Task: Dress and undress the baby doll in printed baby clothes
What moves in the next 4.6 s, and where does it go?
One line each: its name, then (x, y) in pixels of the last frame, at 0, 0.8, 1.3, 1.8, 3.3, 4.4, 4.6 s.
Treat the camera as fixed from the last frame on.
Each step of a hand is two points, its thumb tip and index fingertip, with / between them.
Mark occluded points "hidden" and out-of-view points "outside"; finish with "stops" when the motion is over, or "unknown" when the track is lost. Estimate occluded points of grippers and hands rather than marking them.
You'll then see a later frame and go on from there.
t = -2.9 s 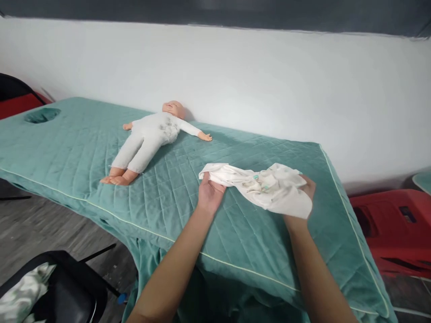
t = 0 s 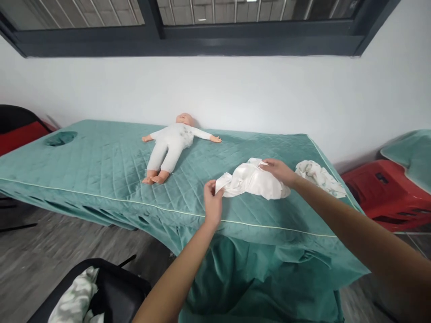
white printed long-sleeved baby shirt: (255, 180) (268, 164) (257, 157) (260, 169) (247, 161) (246, 164) (246, 165)
left hand: (223, 187)/(217, 180) (230, 132)/(232, 127) (206, 133)/(211, 120) (206, 149)/(210, 142) (241, 146)/(237, 136) (239, 147)/(232, 143) (239, 147)/(233, 143)
right hand: (259, 166)/(260, 169) (303, 135)/(301, 136) (312, 139)/(299, 136) (306, 159)/(299, 156) (252, 149)/(260, 141) (250, 150)/(259, 145) (250, 150)/(259, 145)

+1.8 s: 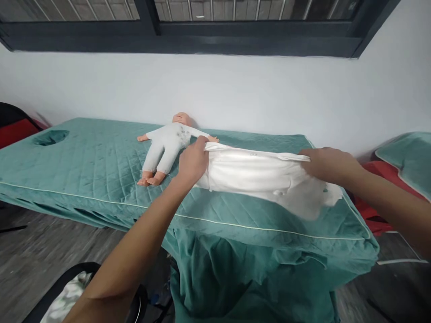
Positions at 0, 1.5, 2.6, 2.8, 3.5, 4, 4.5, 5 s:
white printed long-sleeved baby shirt: (259, 173) (246, 164) stops
left hand: (205, 152)/(209, 145) (240, 148)/(236, 138) (238, 150)/(231, 145) (238, 150)/(232, 145) (237, 150)/(232, 145) (237, 150)/(233, 146) (237, 149)/(233, 146) (237, 153)/(230, 148)
right hand: (305, 163)/(299, 160) (250, 151)/(259, 143) (249, 153)/(258, 148) stops

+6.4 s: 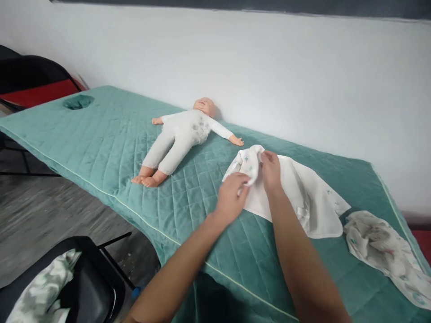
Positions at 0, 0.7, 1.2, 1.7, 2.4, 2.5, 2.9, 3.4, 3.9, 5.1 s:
white printed long-sleeved baby shirt: (281, 188) (286, 191) (288, 191) (290, 191) (291, 191) (292, 192) (293, 192) (293, 192) (274, 191) (279, 188)
left hand: (249, 186)/(251, 185) (224, 164)/(227, 163) (215, 155)/(223, 153) (239, 173)/(241, 168) (249, 205)/(251, 204) (248, 204)/(250, 203) (236, 203)/(242, 203) (235, 203)/(241, 200) (218, 186)/(214, 182) (235, 190)/(236, 189)
right hand: (262, 154)/(263, 152) (262, 167)/(262, 156) (259, 162)/(268, 157) (271, 164)/(270, 158) (270, 164)/(270, 158) (271, 164)/(271, 158) (263, 163)/(269, 158) (272, 166)/(271, 162) (265, 154)/(263, 157) (238, 162)/(236, 158)

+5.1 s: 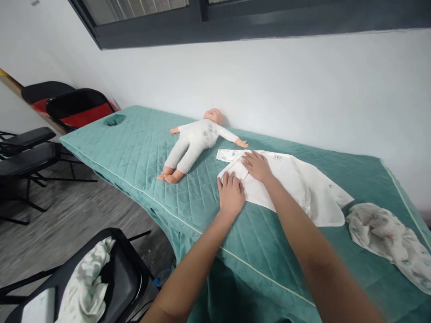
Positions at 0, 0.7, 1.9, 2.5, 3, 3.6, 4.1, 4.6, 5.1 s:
white printed long-sleeved baby shirt: (281, 182) (281, 183) (281, 185) (271, 183) (274, 183) (271, 182) (272, 181) (272, 181) (264, 181)
left hand: (240, 185)/(241, 184) (241, 185)/(244, 180) (255, 186)/(259, 182) (266, 159)/(264, 151) (263, 158)/(263, 153) (264, 164)/(263, 159) (266, 175)/(263, 166) (243, 166)/(245, 160) (182, 134)/(184, 140)
right hand: (243, 161)/(241, 158) (247, 180)/(243, 170) (327, 170)/(326, 165) (275, 169)/(286, 162) (289, 166)/(295, 159) (282, 169)/(291, 163) (277, 179)/(286, 171) (264, 180)/(271, 167) (216, 120)/(227, 117)

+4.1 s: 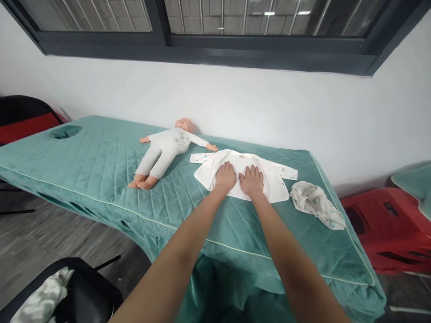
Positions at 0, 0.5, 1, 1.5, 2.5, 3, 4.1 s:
baby doll with white cloth body: (170, 144) (170, 144) (170, 147) (178, 136) (248, 166) (249, 172) (257, 176)
white printed long-sleeved baby shirt: (240, 177) (238, 176) (232, 177) (232, 177) (232, 177) (223, 184) (225, 181)
left hand: (233, 172)/(231, 164) (212, 166)/(214, 160) (152, 143)/(156, 149) (162, 133)/(170, 141) (231, 159)/(233, 164) (221, 161)/(223, 161) (221, 158)/(223, 160)
right hand: (241, 173)/(248, 167) (230, 175)/(235, 164) (186, 129)/(196, 126) (182, 114)/(200, 112) (254, 143)/(264, 135) (220, 156)/(221, 154) (228, 159)/(227, 156)

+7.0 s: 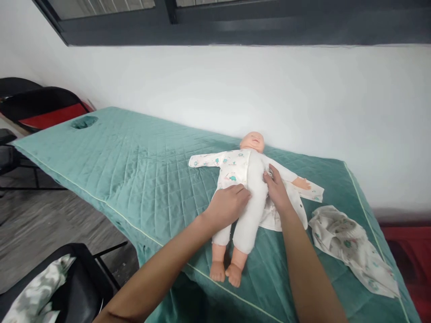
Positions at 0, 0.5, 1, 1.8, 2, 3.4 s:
baby doll with white cloth body: (244, 179) (244, 174) (244, 170) (241, 168) (241, 168) (240, 180)
white printed long-sleeved baby shirt: (237, 172) hidden hidden (278, 196) (284, 193) (269, 172)

